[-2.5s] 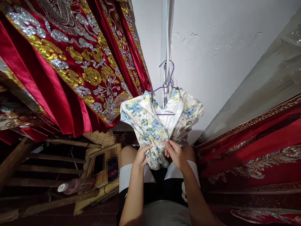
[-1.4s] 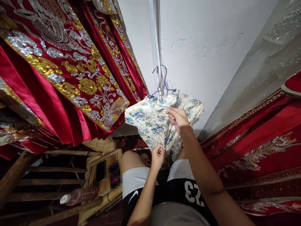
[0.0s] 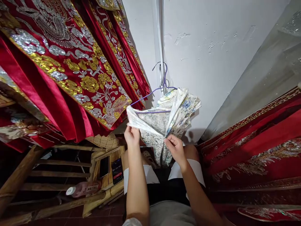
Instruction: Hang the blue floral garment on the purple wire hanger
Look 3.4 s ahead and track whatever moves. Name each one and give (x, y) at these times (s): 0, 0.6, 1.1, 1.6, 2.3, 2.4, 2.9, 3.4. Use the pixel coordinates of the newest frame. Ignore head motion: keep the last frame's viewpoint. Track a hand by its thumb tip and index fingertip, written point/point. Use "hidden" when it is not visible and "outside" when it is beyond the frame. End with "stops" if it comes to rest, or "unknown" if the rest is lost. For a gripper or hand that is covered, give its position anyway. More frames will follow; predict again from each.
blue floral garment: (165, 122) (177, 129) (170, 153) (169, 160) (155, 137) (155, 133) (160, 132) (170, 131)
purple wire hanger: (160, 96) (155, 97) (157, 98) (157, 98) (157, 98) (167, 99) (176, 98) (174, 96)
left hand: (129, 121)/(135, 120) (155, 133)/(157, 136) (174, 148)/(177, 152) (166, 135)/(169, 141) (134, 136)/(133, 140) (133, 125)/(135, 128) (151, 103)/(152, 103) (148, 105)/(145, 111)
right hand: (164, 139)/(168, 146) (169, 149)/(173, 154) (174, 134)/(165, 141) (161, 148)/(166, 149) (168, 115)/(163, 110) (175, 116)/(174, 116) (180, 118)/(181, 118) (197, 106)/(204, 93)

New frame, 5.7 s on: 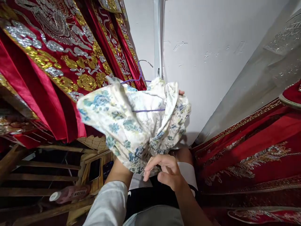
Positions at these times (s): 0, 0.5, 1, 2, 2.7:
blue floral garment: hidden (153, 133) (155, 129) (159, 125) (159, 130)
right hand: (156, 177)/(145, 171) (166, 145)/(163, 153) (164, 144)/(164, 154) (164, 149)/(167, 156) (171, 131)/(170, 134)

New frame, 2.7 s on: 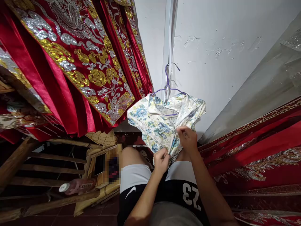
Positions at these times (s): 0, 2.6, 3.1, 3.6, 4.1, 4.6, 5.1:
blue floral garment: (165, 127) (167, 124) (174, 138) (179, 157) (174, 147) (159, 143) (169, 134)
purple wire hanger: (168, 97) (160, 98) (155, 96) (165, 97) (165, 97) (165, 97) (179, 100)
left hand: (167, 155)/(165, 159) (130, 123)/(131, 120) (156, 134)/(157, 135) (180, 149)/(184, 149) (161, 148)/(150, 148) (157, 148)/(149, 150) (141, 120)/(142, 122)
right hand: (178, 130)/(176, 133) (164, 134)/(166, 138) (174, 142)/(173, 148) (185, 129)/(177, 135) (179, 129)/(178, 130) (171, 114)/(167, 110) (191, 120)/(191, 121)

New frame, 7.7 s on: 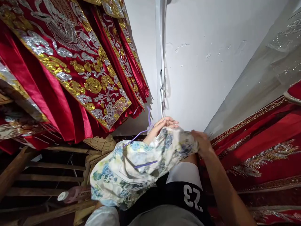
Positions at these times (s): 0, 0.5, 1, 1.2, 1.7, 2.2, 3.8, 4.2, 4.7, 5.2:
blue floral garment: (143, 164) (160, 124) (162, 130) (161, 130) (158, 130) (167, 124) (163, 127) (175, 132) (173, 149) (173, 161)
purple wire hanger: (147, 143) (158, 91) (162, 101) (163, 100) (163, 100) (163, 100) (159, 101) (156, 102) (159, 100) (159, 100)
left hand: (166, 119)/(172, 122) (144, 126)/(143, 123) (157, 145)/(154, 139) (161, 147)/(160, 143) (153, 145)/(140, 140) (163, 147)/(165, 150) (124, 124)/(128, 121) (153, 133)/(154, 135) (180, 153)/(181, 156) (166, 142)/(169, 137)
right hand: (192, 131)/(189, 138) (203, 97)/(199, 103) (205, 129)/(204, 130) (171, 142)/(170, 153) (170, 144)/(171, 154) (165, 138)/(164, 144) (169, 142)/(171, 149) (176, 150)/(178, 158) (174, 134)/(171, 143) (165, 143)/(167, 147)

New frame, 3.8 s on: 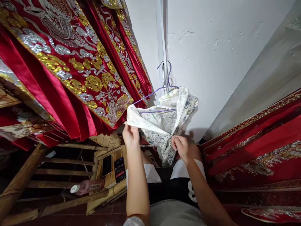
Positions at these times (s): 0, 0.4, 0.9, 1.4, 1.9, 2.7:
blue floral garment: (166, 124) (179, 128) (177, 146) (177, 158) (165, 136) (167, 133)
purple wire hanger: (161, 97) (158, 98) (160, 96) (160, 96) (160, 96) (180, 97)
left hand: (127, 121)/(131, 119) (156, 130)/(157, 132) (184, 150)/(185, 153) (169, 139)/(172, 134) (148, 137)/(144, 145) (135, 113)/(141, 110)
right hand: (172, 139)/(174, 146) (180, 146)/(182, 154) (177, 130)/(174, 140) (169, 140)/(170, 144) (176, 109)/(174, 95) (194, 119)/(188, 118)

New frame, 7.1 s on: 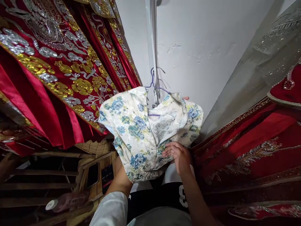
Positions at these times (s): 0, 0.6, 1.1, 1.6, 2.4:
blue floral garment: (148, 132) (151, 129) (151, 130) (155, 127) (151, 125)
right hand: (170, 146)/(165, 147) (163, 142)/(165, 147) (163, 144)/(164, 151) (157, 148)/(158, 155) (156, 100)/(156, 107)

